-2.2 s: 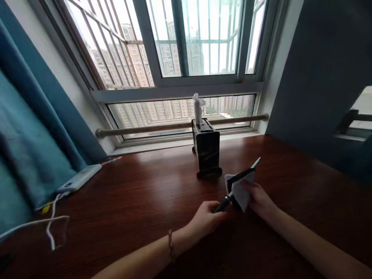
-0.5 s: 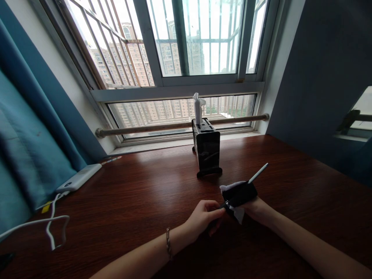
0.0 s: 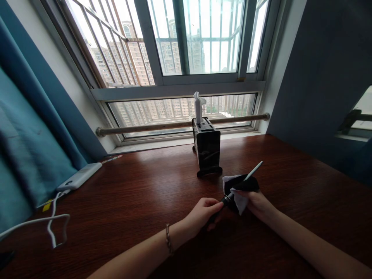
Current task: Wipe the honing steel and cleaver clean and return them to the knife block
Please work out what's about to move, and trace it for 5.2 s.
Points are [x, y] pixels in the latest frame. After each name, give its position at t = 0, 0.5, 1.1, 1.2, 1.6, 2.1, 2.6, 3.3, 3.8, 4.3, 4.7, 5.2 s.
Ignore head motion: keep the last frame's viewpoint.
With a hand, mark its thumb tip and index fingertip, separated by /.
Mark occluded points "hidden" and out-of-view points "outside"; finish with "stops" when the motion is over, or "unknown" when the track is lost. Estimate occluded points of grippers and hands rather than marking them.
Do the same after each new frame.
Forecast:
honing steel with black handle: [232, 194] [233, 192] [234, 193] [232, 192] [229, 189] [229, 193] [228, 193] [226, 188] [228, 192] [227, 191] [233, 196] [233, 198]
black and gray cloth: [239, 191] [254, 176] [261, 172] [261, 172] [260, 173] [262, 172] [261, 170] [245, 178] [256, 171] [243, 182] [239, 193] [238, 196]
left hand: [224, 202]/[222, 212] [227, 209]/[224, 210] [223, 208]/[219, 212] [222, 209]/[218, 212] [215, 202]/[211, 206] [216, 206]/[212, 211] [214, 205]/[210, 210] [215, 202]/[210, 207] [217, 205]/[214, 211] [218, 206]/[213, 212] [220, 210]/[215, 216] [220, 214]/[219, 219]
right hand: [235, 190]/[235, 186] [251, 171]/[252, 168] [264, 166]/[266, 164] [264, 167]/[265, 164] [263, 167]/[265, 164] [268, 168]/[268, 163] [268, 168]/[269, 161] [250, 173]/[249, 170] [261, 168]/[263, 164] [245, 177]/[245, 172] [235, 198]/[230, 187] [232, 201]/[229, 191]

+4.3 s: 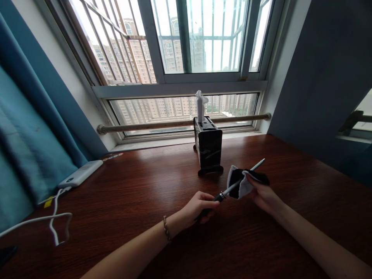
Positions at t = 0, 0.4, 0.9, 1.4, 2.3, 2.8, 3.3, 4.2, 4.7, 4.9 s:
honing steel with black handle: [229, 190] [235, 194] [235, 197] [235, 193] [233, 194] [232, 194] [231, 195] [224, 184] stops
black and gray cloth: [244, 181] [241, 192] [240, 195] [239, 198] [238, 196] [238, 201] [241, 204] [239, 198] [249, 205] [231, 207]
left hand: [220, 204]/[215, 210] [221, 209]/[217, 214] [222, 212]/[220, 218] [226, 210]/[223, 219] [217, 210]/[219, 207] [210, 206]/[218, 194] [210, 208]/[217, 197] [220, 200]/[214, 206] stops
right hand: [247, 176]/[246, 172] [237, 197]/[232, 185] [233, 200]/[230, 190] [230, 198]/[230, 196] [234, 198]/[232, 189] [233, 199]/[232, 193] [234, 197]/[232, 197] [233, 195]/[231, 190] [239, 200]/[237, 189] [230, 207]/[218, 195]

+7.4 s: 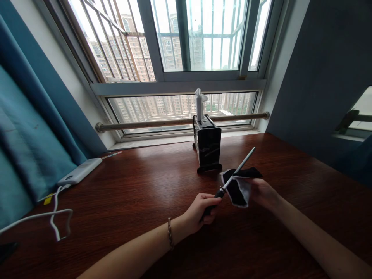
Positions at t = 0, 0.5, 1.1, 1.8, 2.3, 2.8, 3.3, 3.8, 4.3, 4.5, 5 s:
honing steel with black handle: [226, 185] [224, 183] [227, 183] [231, 187] [231, 188] [224, 181] [225, 184] [230, 184] [234, 191] [231, 190] [230, 189]
black and gray cloth: [239, 184] [258, 168] [252, 166] [240, 181] [243, 184] [238, 188] [233, 192] [255, 163] [251, 168] [245, 173] [234, 189]
left hand: [222, 200]/[215, 206] [220, 197]/[217, 203] [221, 199]/[216, 205] [224, 204]/[217, 210] [224, 204]/[218, 210] [219, 196]/[218, 203] [219, 197]/[218, 203] [222, 201]/[215, 206] [225, 208]/[218, 214] [225, 207]/[219, 213] [224, 204]/[220, 211]
right hand: [244, 176]/[239, 172] [251, 175]/[248, 166] [249, 173]/[247, 157] [245, 179]/[238, 174] [244, 179]/[239, 176] unknown

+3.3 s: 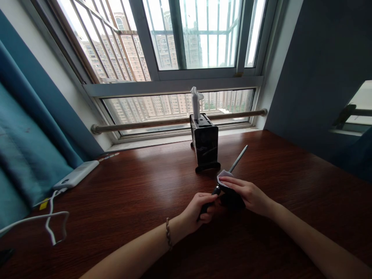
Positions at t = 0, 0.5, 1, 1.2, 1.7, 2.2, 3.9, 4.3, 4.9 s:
honing steel with black handle: [223, 183] [228, 183] [231, 190] [228, 189] [228, 188] [227, 186] [231, 189] [228, 187] [234, 182]
black and gray cloth: [230, 191] [253, 161] [249, 166] [244, 172] [232, 188] [238, 180] [258, 166] [257, 172] [245, 185]
left hand: [217, 196]/[216, 202] [220, 201]/[213, 206] [223, 207]/[216, 214] [223, 206]/[217, 213] [222, 203]/[218, 210] [222, 202]/[216, 209] [224, 206]/[218, 214] [221, 203]/[215, 210] [226, 210]/[225, 214]
right hand: [234, 193]/[221, 182] [256, 165]/[250, 152] [254, 167]/[252, 165] [252, 166]/[247, 165] [237, 182]/[232, 178] [242, 175]/[238, 173] [256, 161]/[256, 157] [254, 165]/[253, 164] [227, 204]/[214, 200]

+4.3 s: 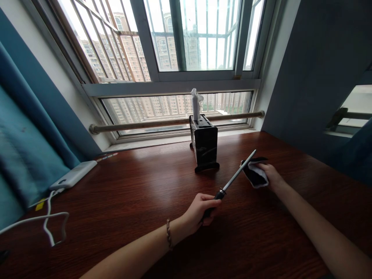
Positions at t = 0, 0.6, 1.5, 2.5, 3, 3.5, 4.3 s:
honing steel with black handle: [227, 185] [234, 181] [281, 82] [210, 80] [202, 92] [201, 102] [201, 107]
black and gray cloth: [255, 172] [243, 184] stops
left hand: [221, 201]/[215, 208] [225, 208]/[224, 212] [215, 198]/[227, 202] [219, 203]/[221, 206] stops
right hand: [251, 165]/[251, 164] [227, 202]/[214, 198] [269, 85]/[286, 65] [207, 76]/[207, 69] [198, 89]/[200, 91] [196, 119]/[200, 117] unknown

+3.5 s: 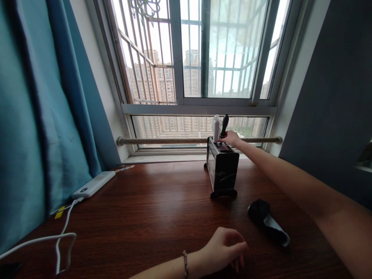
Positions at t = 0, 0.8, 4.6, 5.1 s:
black and gray cloth: [267, 221] [267, 221] [265, 189] [248, 199]
cleaver with white-wrapped handle: [216, 129] [216, 129] [201, 152] [232, 183]
left hand: [248, 246]/[248, 251] [248, 246]/[248, 251] [185, 162]/[173, 152] [236, 201]/[224, 186]

